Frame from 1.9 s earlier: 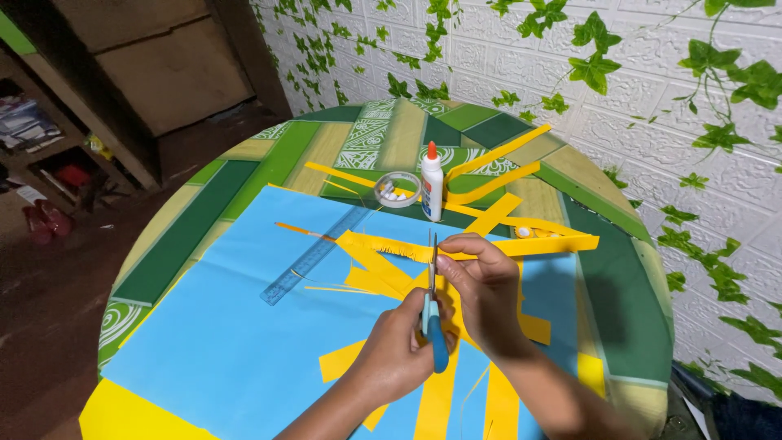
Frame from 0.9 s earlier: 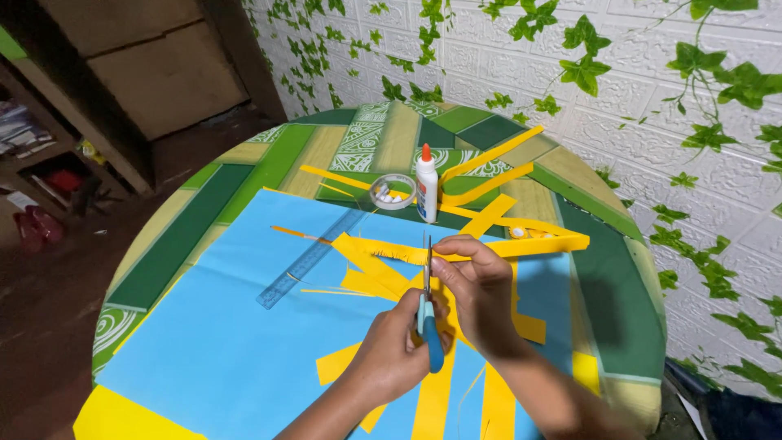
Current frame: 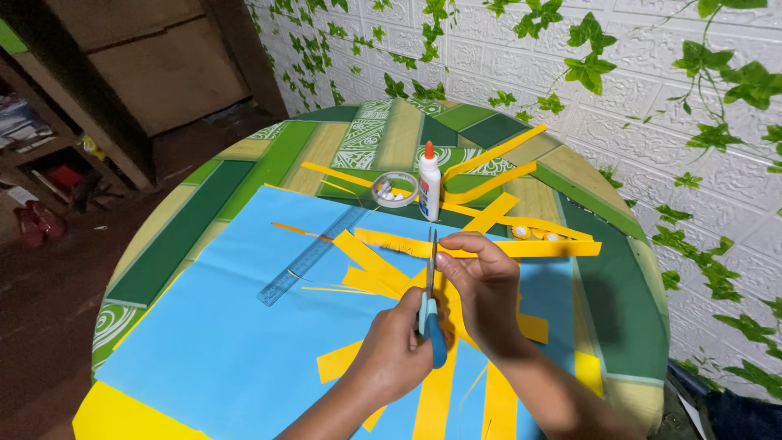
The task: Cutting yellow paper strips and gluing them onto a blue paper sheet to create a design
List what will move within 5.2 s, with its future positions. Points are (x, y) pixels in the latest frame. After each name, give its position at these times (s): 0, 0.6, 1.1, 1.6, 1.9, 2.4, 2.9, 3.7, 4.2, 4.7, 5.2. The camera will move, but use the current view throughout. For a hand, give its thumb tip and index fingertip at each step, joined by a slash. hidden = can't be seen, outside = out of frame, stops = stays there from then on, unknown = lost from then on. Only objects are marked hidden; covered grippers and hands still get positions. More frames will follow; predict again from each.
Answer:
blue-handled scissors: (430, 299) (429, 301) (428, 301) (431, 300) (435, 336) (445, 357) (440, 365) (439, 371) stops
fringed yellow paper strip: (462, 251) (460, 251) (461, 251) (465, 244) (515, 223) (501, 221) (483, 210) (457, 214) (442, 206) stops
left hand: (437, 333)/(441, 321) (437, 335)/(441, 317) (440, 334)/(440, 318) (447, 329)/(449, 315) (407, 373)/(419, 314) (421, 361)/(446, 333) (429, 367)/(431, 362) (433, 240)/(437, 239) (431, 221)/(438, 226) (433, 221)/(441, 230) (434, 223)/(442, 233)
right hand: (438, 257)/(443, 250) (438, 256)/(441, 250) (438, 257)/(440, 249) (445, 250)/(444, 242) (492, 219)/(497, 214) (476, 225)/(472, 217) (452, 229)/(440, 224) (460, 226)/(467, 171) (441, 237)/(484, 167) (450, 229)/(479, 170) (453, 227)/(476, 174)

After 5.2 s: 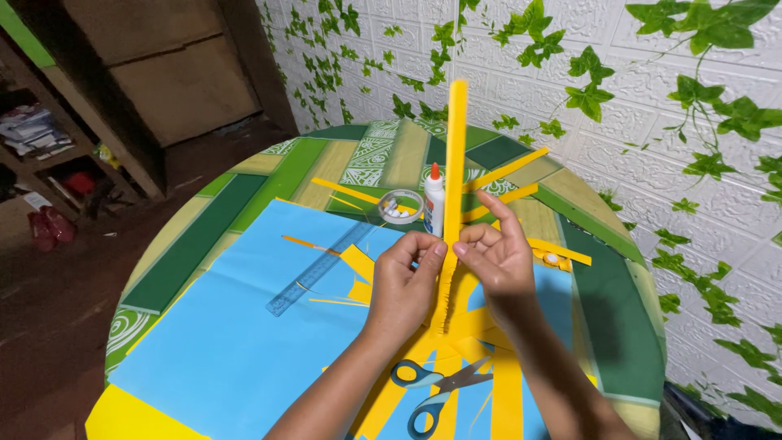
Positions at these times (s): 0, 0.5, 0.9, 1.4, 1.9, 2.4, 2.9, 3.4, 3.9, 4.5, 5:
fringed yellow paper strip: (451, 227) (448, 233) (445, 242) (446, 244) (446, 245) (448, 245) (446, 243) stops
right hand: (457, 246)/(480, 196) (439, 269)/(477, 194) (466, 247)/(476, 196) (473, 239)/(473, 200) (462, 246)/(470, 199) (453, 262)/(475, 196) (456, 252)/(471, 198) (454, 255)/(469, 199) (456, 246)/(468, 200) (449, 250)/(465, 202) (462, 239)/(463, 206)

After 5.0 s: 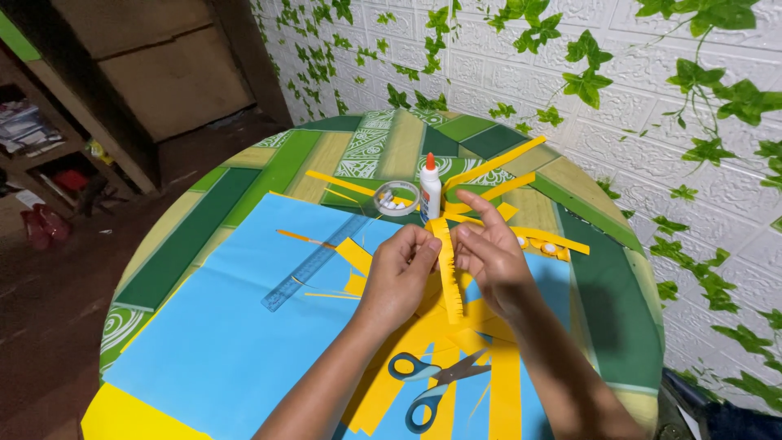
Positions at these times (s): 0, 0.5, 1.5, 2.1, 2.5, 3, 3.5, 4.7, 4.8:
right hand: (458, 230)/(459, 196) (447, 239)/(458, 195) (441, 248)/(456, 195) (455, 240)/(457, 193) (450, 242)/(457, 195) (451, 241)/(463, 191) (456, 240)/(463, 192) (456, 232)/(459, 194) (446, 244)/(455, 196)

